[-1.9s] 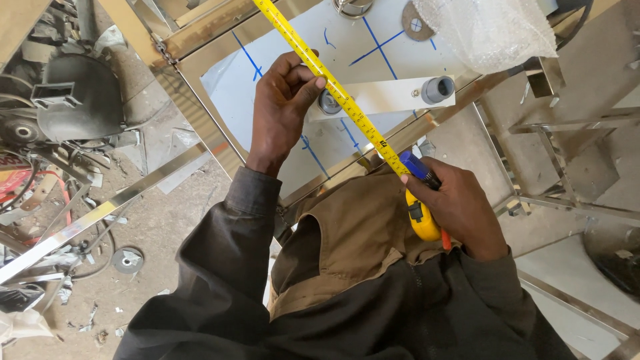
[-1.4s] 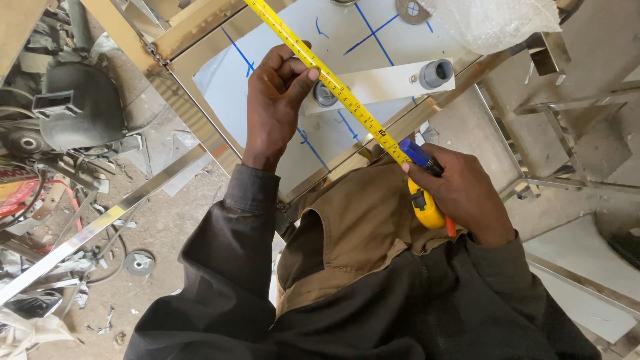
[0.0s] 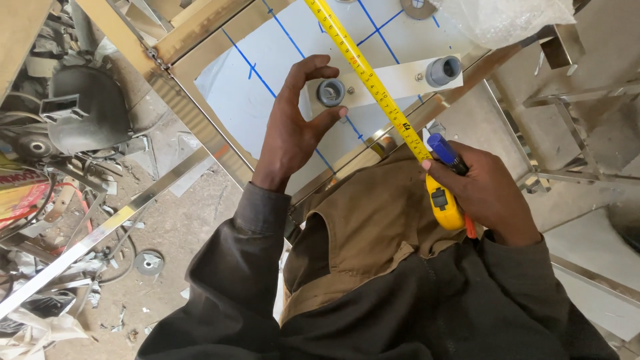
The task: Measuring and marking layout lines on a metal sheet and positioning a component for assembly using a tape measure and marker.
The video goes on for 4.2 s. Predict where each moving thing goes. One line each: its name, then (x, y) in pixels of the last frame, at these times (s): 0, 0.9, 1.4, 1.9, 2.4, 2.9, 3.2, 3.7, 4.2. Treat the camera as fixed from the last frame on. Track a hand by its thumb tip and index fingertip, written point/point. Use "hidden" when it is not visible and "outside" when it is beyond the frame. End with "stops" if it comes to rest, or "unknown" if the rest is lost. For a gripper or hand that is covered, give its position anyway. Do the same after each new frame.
yellow tape measure: (443, 202) (499, 227) (491, 230) (483, 226) (494, 227) (489, 206) (483, 196) (499, 168) (502, 169)
blue-capped marker: (448, 155) (524, 183) (512, 188) (501, 184) (506, 185) (504, 167) (497, 159) (492, 159) (490, 160)
left hand: (344, 108)/(329, 63) (415, 101)/(421, 62) (432, 95)/(432, 58) (438, 95)/(448, 63) (487, 14)/outside (462, 28)/(456, 19) (458, 26)/(459, 29) (478, 22)/(472, 15) (481, 28)/(474, 19)
right hand: (425, 161)/(426, 160) (497, 183)/(489, 182) (492, 189)/(483, 186) (484, 184)/(475, 183) (479, 185)/(470, 192) (480, 164)/(470, 173) (476, 154)/(466, 166) (473, 149)/(466, 162) (474, 152)/(469, 167)

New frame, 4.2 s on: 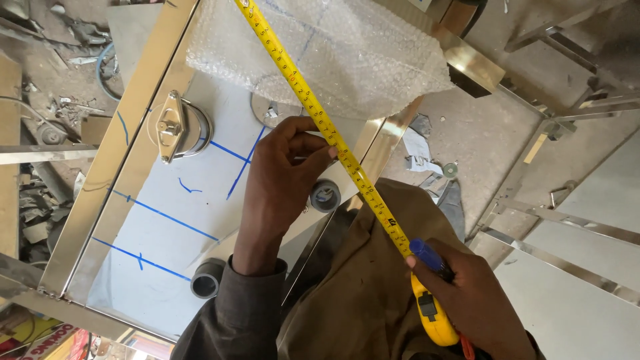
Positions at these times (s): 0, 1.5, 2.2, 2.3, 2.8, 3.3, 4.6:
yellow tape measure: (432, 310) (420, 299) (422, 306) (422, 306) (421, 305) (421, 306) (420, 326)
blue-capped marker: (432, 260) (432, 268) (429, 271) (429, 271) (429, 272) (428, 272) (423, 271)
right hand: (408, 258)/(412, 272) (410, 268)/(421, 282) (408, 266)/(417, 280) (409, 267)/(417, 280) (408, 267)/(414, 278) (408, 269)/(413, 278) (402, 270)/(412, 291)

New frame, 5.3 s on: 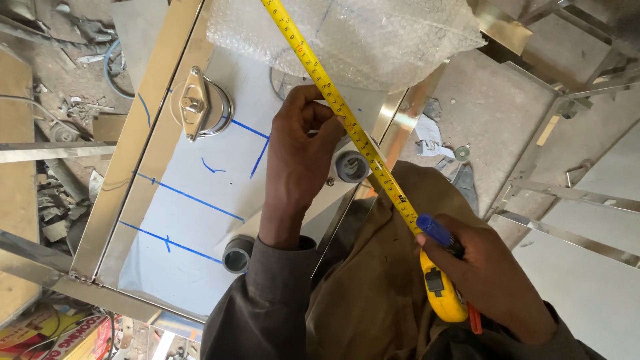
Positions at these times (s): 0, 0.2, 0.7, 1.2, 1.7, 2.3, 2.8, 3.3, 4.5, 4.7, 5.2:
yellow tape measure: (440, 287) (440, 284) (436, 269) (448, 278) (476, 330) outside outside outside outside outside outside
blue-capped marker: (440, 236) (440, 235) (439, 230) (452, 227) (479, 267) (474, 357) (490, 353) (496, 341) (493, 341) (491, 340) (488, 337)
white bar with two grey pipe fittings: (294, 211) (294, 211) (294, 211) (294, 211) (294, 211) (294, 211) (296, 213) (299, 215) (299, 222) stops
left hand: (342, 118)/(339, 104) (341, 118)/(339, 104) (337, 110)/(338, 101) (325, 108)/(328, 101) (298, 164)/(303, 152) (264, 312)/(179, 305) (268, 275)/(229, 257) (267, 276)/(238, 260) stops
right hand: (418, 235)/(421, 252) (418, 235)/(419, 249) (415, 228)/(418, 243) (424, 228)/(419, 237) (447, 277)/(440, 275) outside outside outside/(452, 352) outside/(445, 348) stops

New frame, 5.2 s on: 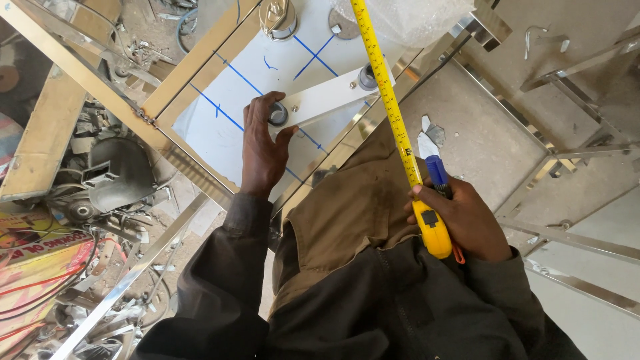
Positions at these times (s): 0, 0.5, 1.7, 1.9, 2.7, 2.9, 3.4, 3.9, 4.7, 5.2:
yellow tape measure: (432, 226) (440, 224) (443, 226) (442, 230) stops
blue-capped marker: (438, 176) (447, 177) (449, 189) (446, 193) (447, 199) stops
left hand: (293, 129)/(283, 96) (318, 91)/(300, 63) (386, 43)/(382, 36) (388, 44)/(385, 40) stops
right hand: (405, 187)/(407, 196) (418, 183)/(420, 191) (434, 190)/(433, 193) (434, 198)/(430, 199) (437, 205)/(433, 208) stops

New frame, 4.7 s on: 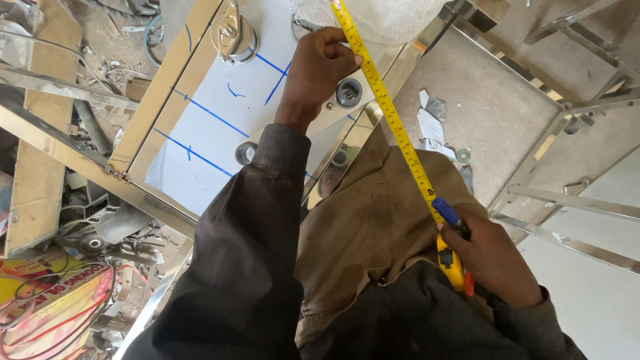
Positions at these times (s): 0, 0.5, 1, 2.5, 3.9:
yellow tape measure: (450, 263) (450, 264) (449, 262) (458, 293) (361, 250)
blue-capped marker: (451, 218) (451, 217) (450, 217) (454, 215) (378, 173)
left hand: (363, 57)/(360, 46) (362, 57)/(360, 47) (363, 57)/(361, 47) (179, 170)/(174, 166) (190, 167)/(191, 157)
right hand: (440, 226)/(437, 222) (440, 226)/(439, 226) (440, 226)/(439, 228) (428, 233)/(433, 231) (361, 190)/(365, 174)

